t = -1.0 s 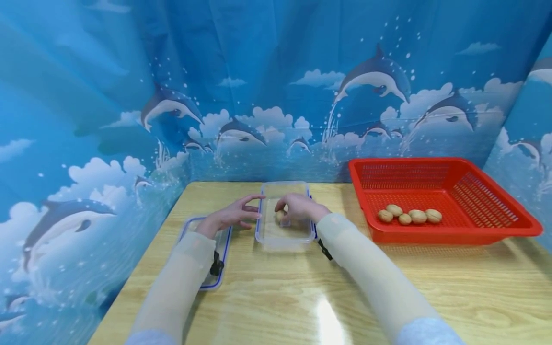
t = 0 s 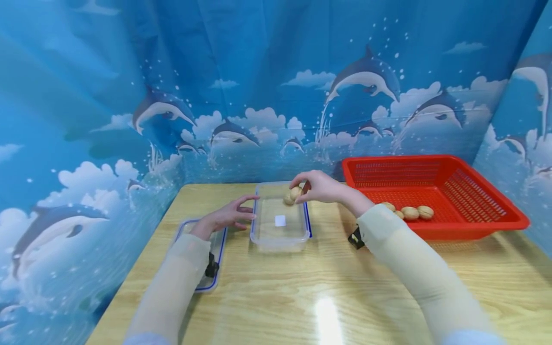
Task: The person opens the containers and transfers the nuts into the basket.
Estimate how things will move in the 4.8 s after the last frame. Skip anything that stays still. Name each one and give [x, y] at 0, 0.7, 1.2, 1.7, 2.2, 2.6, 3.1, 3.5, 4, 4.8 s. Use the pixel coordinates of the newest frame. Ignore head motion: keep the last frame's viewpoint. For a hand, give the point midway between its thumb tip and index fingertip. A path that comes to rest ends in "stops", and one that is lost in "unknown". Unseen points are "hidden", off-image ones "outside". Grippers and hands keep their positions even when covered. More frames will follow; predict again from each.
light brown walnut: [296, 193] [356, 190] [395, 192] [422, 194] [418, 194] [403, 197] [398, 205] stops
right hand: [293, 196] [351, 193] [389, 194] [415, 195] [413, 196] [398, 197] [395, 205] [394, 197] [370, 184] [313, 182]

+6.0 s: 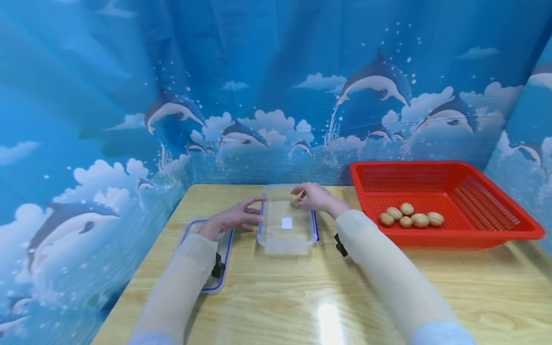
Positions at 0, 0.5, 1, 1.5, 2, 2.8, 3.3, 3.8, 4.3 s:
light brown walnut: [296, 201] [294, 201] [285, 209] [282, 211] [277, 222] [276, 225] [277, 222] [291, 201] [322, 187]
right hand: [292, 200] [290, 201] [284, 208] [282, 210] [278, 220] [275, 226] [276, 222] [289, 202] [320, 189]

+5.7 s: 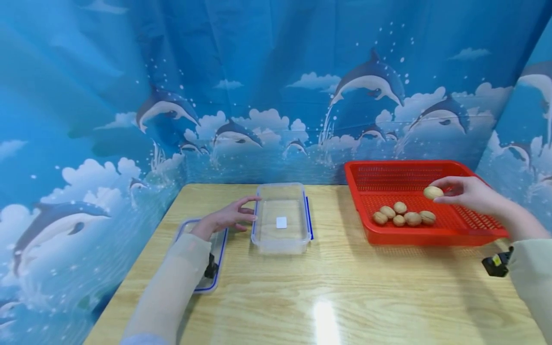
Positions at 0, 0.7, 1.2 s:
light brown walnut: [433, 194] [437, 203] [422, 203]
right hand: [430, 194] [437, 204] [421, 205]

